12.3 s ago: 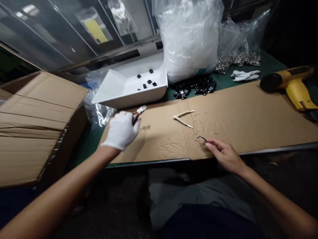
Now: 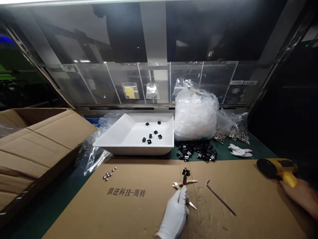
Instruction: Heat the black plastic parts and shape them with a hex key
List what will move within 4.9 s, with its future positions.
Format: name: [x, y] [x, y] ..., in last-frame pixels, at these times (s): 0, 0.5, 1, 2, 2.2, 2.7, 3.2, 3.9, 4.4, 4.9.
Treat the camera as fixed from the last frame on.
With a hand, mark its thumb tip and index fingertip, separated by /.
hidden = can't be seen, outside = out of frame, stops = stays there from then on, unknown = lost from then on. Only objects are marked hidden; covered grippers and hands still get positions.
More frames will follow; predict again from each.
yellow heat gun: hidden hidden hidden [241, 199] [240, 199] [239, 198] [238, 200] [236, 201] [235, 202] [232, 200]
red-handled pliers: [184, 183] [194, 168] [170, 190] [161, 214] [162, 214] [165, 214] [166, 211] [165, 204] stops
black plastic part: [186, 173] [197, 154] [178, 175] [168, 203] [169, 203] [174, 201] [175, 201] [175, 196] [177, 197] [178, 199]
cream-handled cutters: [180, 187] [185, 174] stops
left hand: [184, 187]/[189, 201] [195, 168]/[196, 178] [174, 191]/[174, 191] [157, 198]/[162, 238] [158, 198]/[164, 237] [162, 197]/[168, 236] [162, 197]/[169, 233] [161, 195]/[168, 226] stops

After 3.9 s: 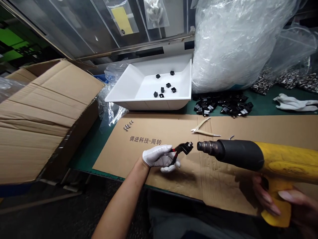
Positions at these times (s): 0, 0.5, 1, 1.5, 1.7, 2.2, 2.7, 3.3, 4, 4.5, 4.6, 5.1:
yellow heat gun: [272, 163] [273, 162] [271, 159] [271, 158] [270, 159] [269, 158] [269, 159] [268, 157] [267, 157] stops

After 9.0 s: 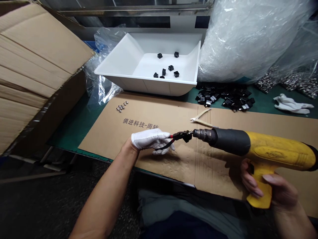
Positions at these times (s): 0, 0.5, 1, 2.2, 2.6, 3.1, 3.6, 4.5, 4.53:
red-handled pliers: [172, 139] [173, 139] [173, 139] [177, 140] [180, 141] [181, 142] [182, 142] [178, 143] [178, 143]
black plastic part: [187, 136] [188, 135] [188, 135] [182, 130] [186, 131] [189, 132] [189, 131] [188, 133] [187, 133]
left hand: [171, 136]/[174, 150] [172, 136]/[175, 151] [172, 137]/[175, 150] [182, 143]/[174, 138] [183, 144]/[176, 139] [185, 144]/[176, 139] [185, 145]/[177, 139] [182, 146]/[181, 139] [182, 146]/[181, 140]

